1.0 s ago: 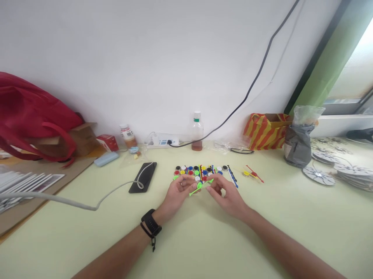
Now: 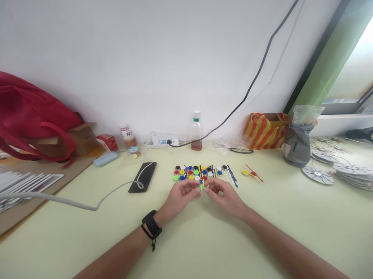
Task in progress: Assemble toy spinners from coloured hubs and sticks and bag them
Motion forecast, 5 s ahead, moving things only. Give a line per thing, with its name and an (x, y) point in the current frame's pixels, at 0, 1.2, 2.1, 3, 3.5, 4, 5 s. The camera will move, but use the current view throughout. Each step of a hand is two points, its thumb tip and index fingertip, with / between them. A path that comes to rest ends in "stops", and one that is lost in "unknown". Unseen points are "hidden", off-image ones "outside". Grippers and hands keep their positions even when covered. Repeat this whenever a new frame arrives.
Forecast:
left hand: (202, 191)/(201, 186) (200, 187)/(199, 185) (200, 188)/(199, 185) (200, 188)/(200, 186) (201, 189)/(201, 186) (202, 190)/(204, 184) (202, 188)/(206, 196)
right hand: (206, 188)/(205, 189) (209, 182)/(214, 193) (209, 183)/(218, 202) (210, 185)/(212, 166) (206, 190)/(204, 182) (211, 182)/(210, 182) (246, 174)/(244, 174)

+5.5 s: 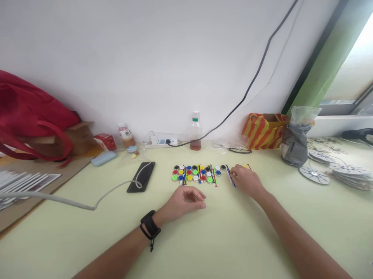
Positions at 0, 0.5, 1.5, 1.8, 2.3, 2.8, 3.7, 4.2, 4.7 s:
blue hub: (219, 172) (219, 172) (219, 172) (223, 180) (205, 204) (199, 193) (198, 190) (201, 192) (202, 194)
blue stick: (230, 175) (231, 173) (227, 174) (231, 177) (211, 199) (211, 183) (200, 191) (200, 194) (201, 196)
left hand: (206, 206)/(203, 204) (205, 203)/(205, 196) (205, 202)/(205, 200) (206, 202)/(205, 200) (208, 210)/(210, 204) (204, 199)/(202, 192) (203, 194)/(202, 188) (202, 197)/(204, 192) (204, 198)/(205, 194)
right hand: (234, 175)/(232, 178) (236, 176)/(234, 179) (232, 178)/(224, 176) (234, 177)/(232, 181) (218, 198)/(211, 204) (213, 184)/(212, 186) (205, 191)/(206, 192) (207, 190)/(205, 188) (207, 188)/(205, 187)

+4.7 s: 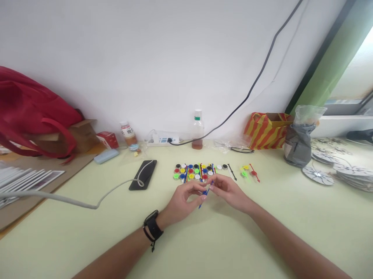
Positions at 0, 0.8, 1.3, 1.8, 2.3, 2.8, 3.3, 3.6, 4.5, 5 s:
blue hub: (205, 193) (202, 188) (203, 188) (202, 187) (203, 187) (221, 169) (245, 192) hidden hidden hidden
blue stick: (205, 195) (205, 191) (204, 190) (204, 190) (205, 188) (222, 168) (247, 192) (243, 174) hidden hidden
left hand: (205, 197)/(207, 193) (203, 191)/(202, 185) (203, 191)/(203, 185) (203, 190)/(201, 184) (203, 191)/(203, 185) (203, 188)/(204, 185) (205, 191)/(206, 192) (205, 193)/(206, 193) (207, 195)/(206, 195) (206, 195)/(206, 196)
right hand: (209, 186)/(207, 186) (213, 181)/(221, 196) (207, 191)/(204, 187) (211, 181)/(221, 196) (206, 191)/(206, 190) (223, 172)/(222, 171) (250, 194)/(249, 192) (249, 179)/(248, 182) (237, 179)/(235, 184) (233, 176)/(231, 178)

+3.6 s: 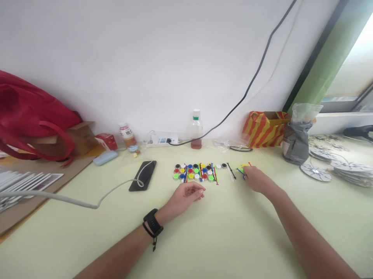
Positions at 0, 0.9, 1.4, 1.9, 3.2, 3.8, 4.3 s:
white hub: (219, 166) (219, 166) (219, 166) (219, 166) (203, 199) (201, 191) (201, 188)
white stick: (230, 174) (231, 177) (229, 177) (224, 168) (208, 195) (213, 180) (200, 190)
left hand: (204, 192)/(205, 192) (206, 194)/(206, 195) (206, 195)/(206, 195) (206, 195)/(206, 196) (209, 204)/(207, 201) (206, 197)/(206, 189) (206, 194)/(208, 187)
right hand: (248, 177)/(247, 180) (236, 177)/(235, 182) (232, 175)/(230, 177) (229, 174)/(221, 169) (218, 199)/(210, 201) (212, 187)/(214, 189) (205, 189)/(205, 188)

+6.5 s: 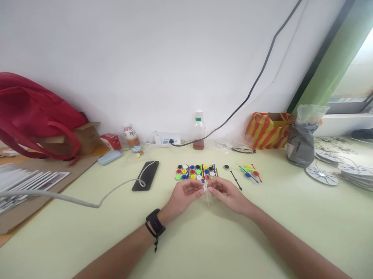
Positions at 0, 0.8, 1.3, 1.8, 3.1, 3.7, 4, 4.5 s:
white hub: (205, 186) (230, 171) hidden hidden hidden hidden hidden hidden
white stick: (207, 192) (230, 171) hidden hidden hidden hidden hidden hidden
black stick: (235, 180) (235, 180) (235, 180) (235, 179) (234, 170) (234, 168) (233, 170) (234, 172)
left hand: (204, 192)/(203, 186) (206, 192)/(206, 190) (208, 195)/(207, 198) (208, 197)/(207, 200) stops
right hand: (210, 187)/(209, 191) (232, 173)/(234, 176) (244, 175)/(244, 177) (240, 181)/(240, 184) (239, 176)/(233, 172) (238, 174)/(233, 170) (237, 174)/(230, 171) (237, 176)/(232, 174)

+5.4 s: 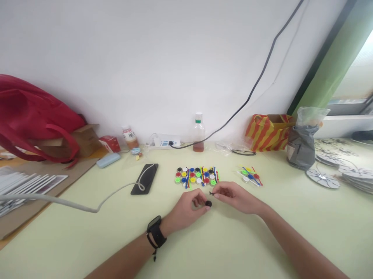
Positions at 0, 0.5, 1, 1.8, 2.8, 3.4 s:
black hub: (208, 204) (203, 193) (202, 192) (206, 196) (205, 191) (237, 165)
black stick: (214, 194) (213, 188) (202, 195) (207, 199) (207, 195) (237, 162)
left hand: (210, 207)/(208, 204) (209, 206)/(206, 190) (207, 198)/(206, 190) (206, 199)/(208, 195) (206, 196)/(203, 191) (207, 198)/(207, 193)
right hand: (216, 196)/(215, 199) (218, 187)/(218, 187) (209, 195)/(211, 198) (212, 190)/(209, 185) (209, 193)/(206, 191) (237, 171)/(235, 174)

